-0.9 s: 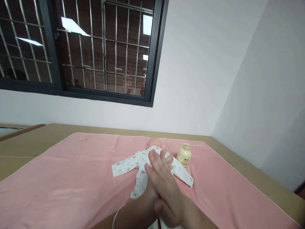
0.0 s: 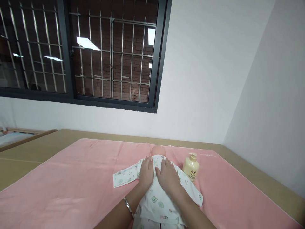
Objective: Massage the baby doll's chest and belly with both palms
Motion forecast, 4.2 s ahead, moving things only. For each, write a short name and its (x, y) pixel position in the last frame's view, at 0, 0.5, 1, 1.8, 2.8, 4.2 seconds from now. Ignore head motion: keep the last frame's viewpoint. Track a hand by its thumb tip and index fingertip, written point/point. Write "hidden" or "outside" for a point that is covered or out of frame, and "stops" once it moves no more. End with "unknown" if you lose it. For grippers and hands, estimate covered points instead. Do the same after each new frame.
left hand: (151, 159)/(153, 157) (151, 159)/(154, 158) (150, 159)/(153, 158) (153, 163)/(154, 158) (157, 163)/(151, 158) (157, 163)/(157, 159)
right hand: (157, 166)/(163, 158) (158, 166)/(159, 158) (155, 168)/(151, 162) (162, 164)/(161, 158) (162, 164)/(165, 160) (162, 164)/(161, 160)

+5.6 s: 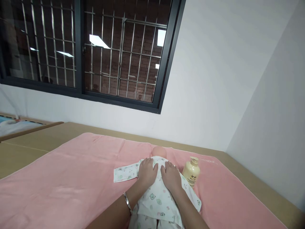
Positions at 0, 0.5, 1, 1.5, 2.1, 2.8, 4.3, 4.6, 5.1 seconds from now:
left hand: (156, 163)/(154, 160) (155, 163)/(154, 159) (156, 163)/(157, 162) (156, 163)/(158, 159) (157, 164)/(159, 160) (156, 164)/(159, 163) (155, 163)/(153, 158) (154, 163)/(156, 163) (154, 164)/(157, 163)

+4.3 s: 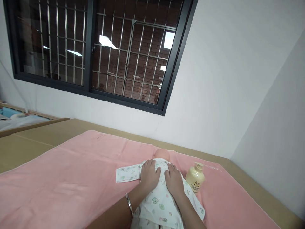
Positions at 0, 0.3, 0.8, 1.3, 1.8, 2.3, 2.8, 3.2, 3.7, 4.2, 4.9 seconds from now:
left hand: (158, 167)/(156, 161) (157, 167)/(159, 166) (157, 167)/(160, 167) (157, 165)/(160, 169) (158, 166)/(159, 166) (159, 167)/(161, 165) (157, 166)/(157, 162) (155, 165)/(153, 156) (154, 164)/(153, 157) (152, 165)/(149, 159) (181, 157)/(188, 161)
right hand: (168, 171)/(168, 163) (169, 171)/(166, 170) (170, 170)/(166, 171) (169, 171)/(165, 171) (170, 170)/(166, 167) (169, 170)/(165, 164) (170, 170)/(168, 164) (166, 167)/(169, 157) (160, 172)/(159, 162) (162, 170)/(169, 165) (195, 163)/(193, 155)

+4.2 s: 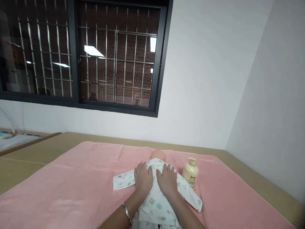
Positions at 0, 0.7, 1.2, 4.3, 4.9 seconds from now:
left hand: (149, 166)/(145, 161) (175, 154)/(182, 157) (177, 157)/(185, 160) (163, 172)/(187, 173) (127, 168)/(133, 150)
right hand: (159, 169)/(165, 164) (187, 158)/(186, 150) (190, 163)/(185, 154) (151, 215)/(165, 169) (124, 219)/(132, 185)

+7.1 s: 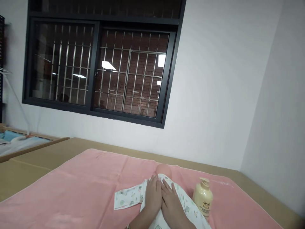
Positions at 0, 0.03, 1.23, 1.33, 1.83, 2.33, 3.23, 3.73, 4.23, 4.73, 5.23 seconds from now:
baby doll in white printed pajamas: (162, 206) (162, 206) (161, 212) (162, 211) (162, 215) (163, 217) stops
left hand: (159, 179)/(158, 175) (159, 179)/(159, 175) (157, 179)/(160, 179) (156, 179)/(160, 179) (152, 178)/(157, 179) (152, 179)/(156, 179) (157, 184)/(158, 178) (161, 186)/(159, 181) (161, 185)/(162, 182) (160, 185)/(159, 179) (160, 185)/(158, 179)
right hand: (160, 194)/(154, 180) (160, 193)/(154, 180) (160, 191)/(156, 179) (160, 189)/(157, 179) (164, 186)/(164, 178) (163, 188)/(168, 180) (166, 184)/(166, 179) (166, 186)/(167, 182) unknown

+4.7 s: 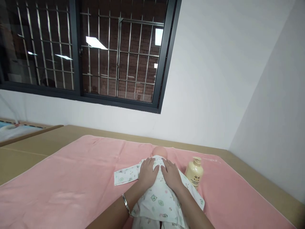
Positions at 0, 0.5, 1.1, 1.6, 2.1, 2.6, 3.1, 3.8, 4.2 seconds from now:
right hand: (163, 165)/(162, 159) (163, 166)/(163, 160) (164, 166)/(163, 161) (163, 166)/(164, 162) (163, 167)/(164, 165) (164, 167)/(164, 165) (163, 167)/(164, 159) (164, 167)/(163, 159) (163, 168)/(164, 162)

